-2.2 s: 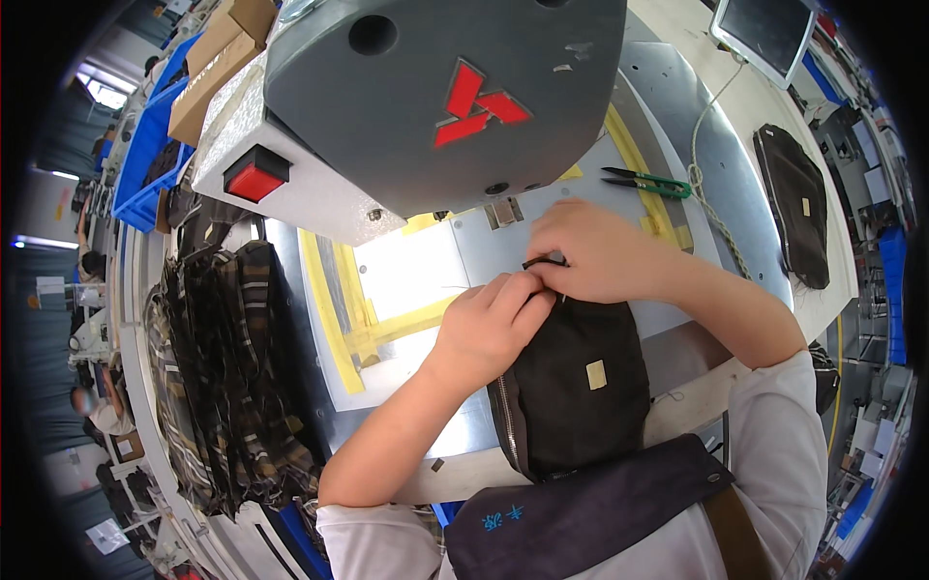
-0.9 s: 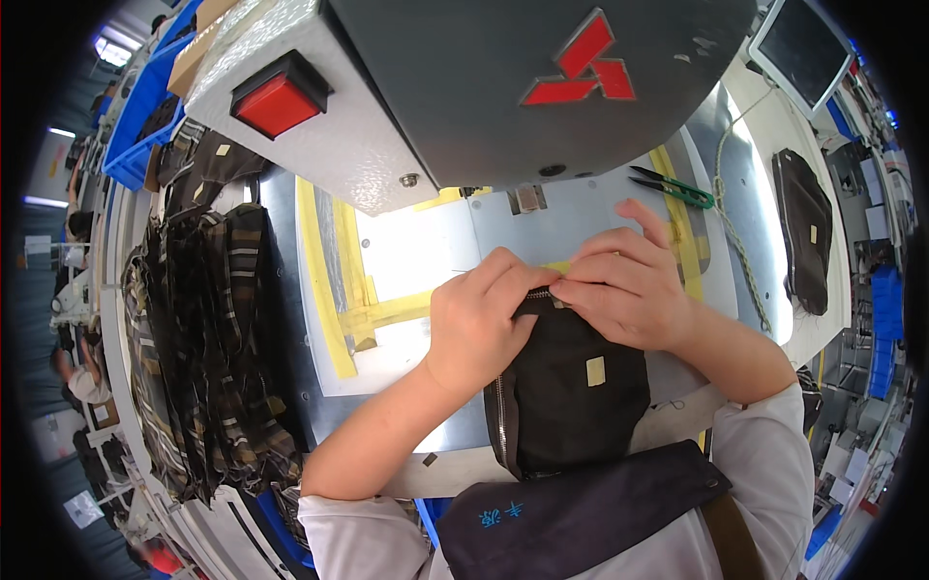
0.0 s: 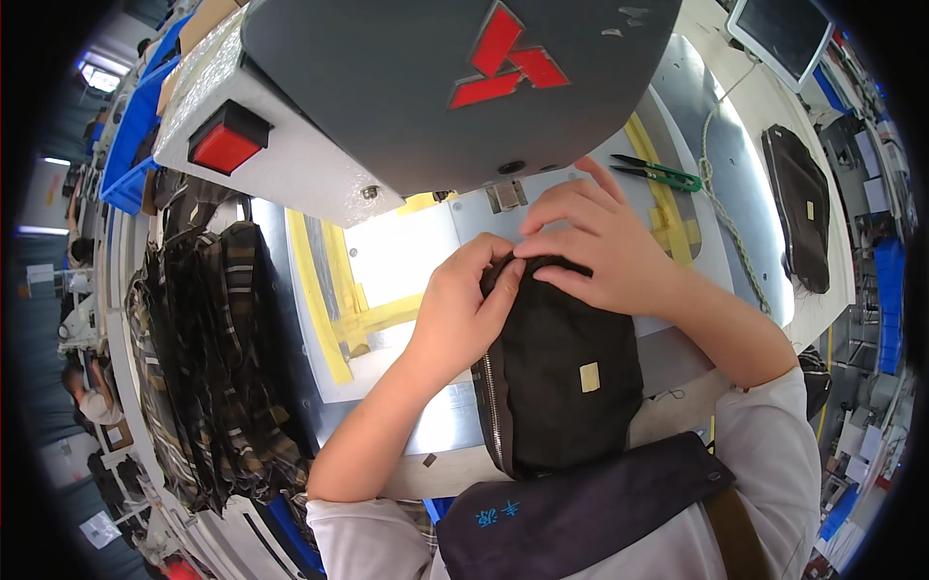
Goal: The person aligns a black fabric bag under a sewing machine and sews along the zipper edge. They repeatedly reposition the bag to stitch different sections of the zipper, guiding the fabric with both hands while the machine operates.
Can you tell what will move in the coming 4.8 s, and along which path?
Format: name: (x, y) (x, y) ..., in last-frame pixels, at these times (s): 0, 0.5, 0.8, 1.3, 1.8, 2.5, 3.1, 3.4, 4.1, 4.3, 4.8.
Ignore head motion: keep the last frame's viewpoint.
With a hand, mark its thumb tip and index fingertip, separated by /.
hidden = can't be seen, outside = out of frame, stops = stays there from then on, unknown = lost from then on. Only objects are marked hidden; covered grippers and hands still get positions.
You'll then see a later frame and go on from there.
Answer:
black zippered fabric bag: (559, 368) (561, 366) (560, 366) (558, 366) (558, 367) (558, 374) (559, 375) (557, 372) (557, 369) (557, 367) (564, 347)
left hand: (516, 268)/(510, 263) (517, 269)/(508, 262) (516, 264)/(508, 260) (515, 260)/(508, 254) (516, 262)/(509, 257) (515, 287)/(518, 272) (512, 294)/(522, 275) (534, 296)/(515, 292) (530, 290)/(515, 292) (528, 283)/(512, 285) (490, 236)/(482, 239)
right hand: (546, 268)/(538, 252) (553, 274)/(562, 255) (548, 269)/(555, 258) (539, 272)/(536, 261) (548, 266)/(555, 254) (554, 287)/(558, 281) (555, 294)/(558, 291) (540, 277)/(542, 264) (542, 270)/(548, 262) (542, 269)/(548, 261) (527, 225)/(537, 222)

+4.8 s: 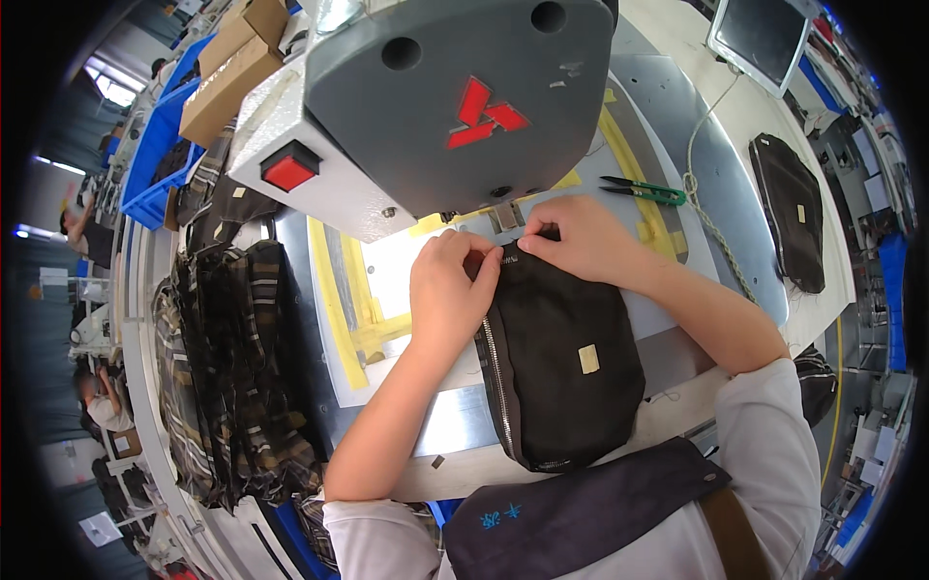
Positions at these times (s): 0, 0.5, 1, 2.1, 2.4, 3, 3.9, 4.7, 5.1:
black zippered fabric bag: (562, 354) (567, 324) (562, 329) (565, 334) stops
left hand: (492, 254)/(485, 258) (490, 217)/(482, 215) (478, 240)/(493, 227) (478, 259)/(502, 231) (481, 256)/(504, 230) (515, 260)/(517, 222) (502, 265)/(504, 228) stops
right hand: (525, 244)/(535, 241) (520, 206)/(526, 203) (513, 208)/(521, 202) (520, 212)/(527, 208) (516, 198)/(520, 189) (509, 208)/(512, 183) (549, 239)/(540, 223) (547, 243)/(540, 228) (548, 246)/(543, 232)

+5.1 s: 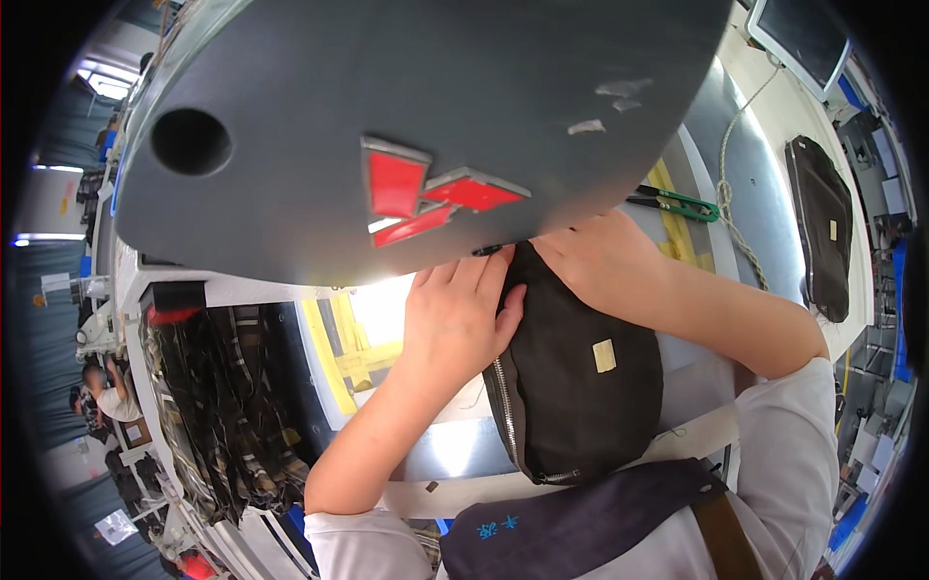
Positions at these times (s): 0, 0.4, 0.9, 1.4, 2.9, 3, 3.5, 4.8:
black zippered fabric bag: (576, 362) (576, 363) (576, 360) (573, 351) (572, 360) (572, 360) (569, 351) (568, 427)
left hand: (507, 290)/(506, 247) (510, 290)/(509, 247) (512, 286)/(509, 243) (506, 269)/(500, 235) (507, 285)/(506, 241) (507, 285)/(506, 241) (504, 270)/(497, 233) (524, 369)/(516, 343)
right hand: (556, 262)/(551, 245) (560, 260)/(555, 243) (559, 256)/(548, 235) (555, 237)/(545, 219) (559, 259)/(548, 234) (559, 258)/(549, 233) (559, 241)/(551, 222) (687, 222)/(679, 192)

